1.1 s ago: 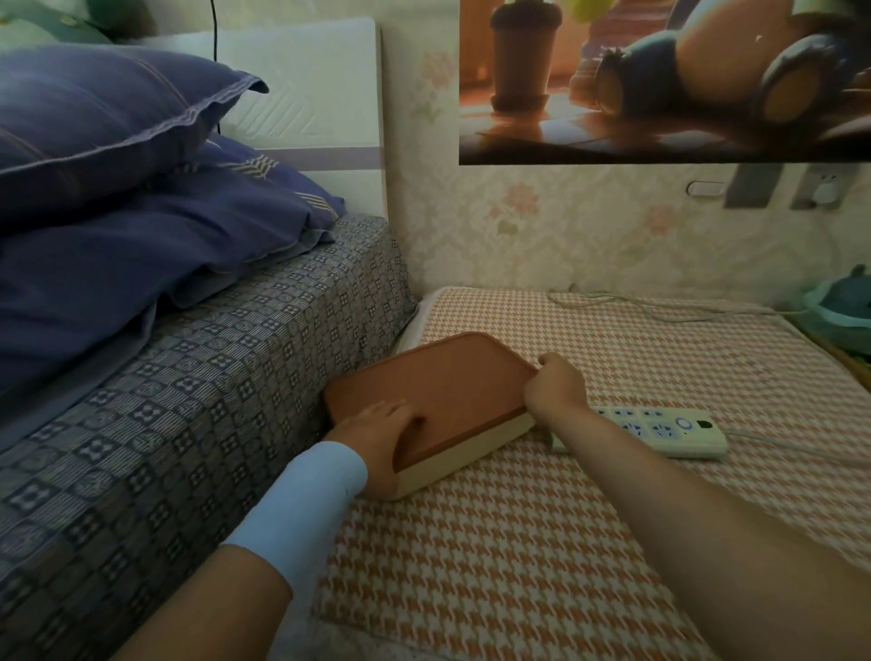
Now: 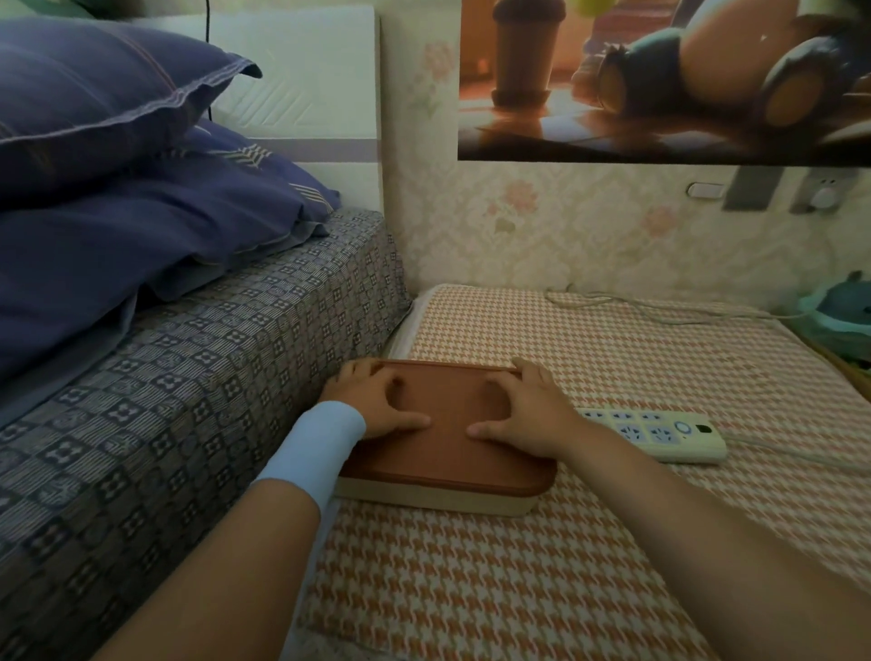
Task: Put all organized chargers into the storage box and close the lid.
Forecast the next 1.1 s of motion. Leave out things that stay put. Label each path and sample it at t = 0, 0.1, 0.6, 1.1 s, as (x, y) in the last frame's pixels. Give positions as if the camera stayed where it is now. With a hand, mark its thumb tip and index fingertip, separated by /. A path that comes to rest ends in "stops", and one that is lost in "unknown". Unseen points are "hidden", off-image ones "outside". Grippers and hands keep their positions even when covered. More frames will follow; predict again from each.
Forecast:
cream storage box with brown lid: (442, 435) (445, 435) (443, 433) (439, 417)
left hand: (430, 416)/(401, 374) (432, 423)/(406, 363) (433, 415)/(390, 369) (431, 431)/(407, 393)
right hand: (464, 428)/(485, 375) (465, 434)/(492, 362) (465, 423)/(500, 373) (477, 468)/(491, 399)

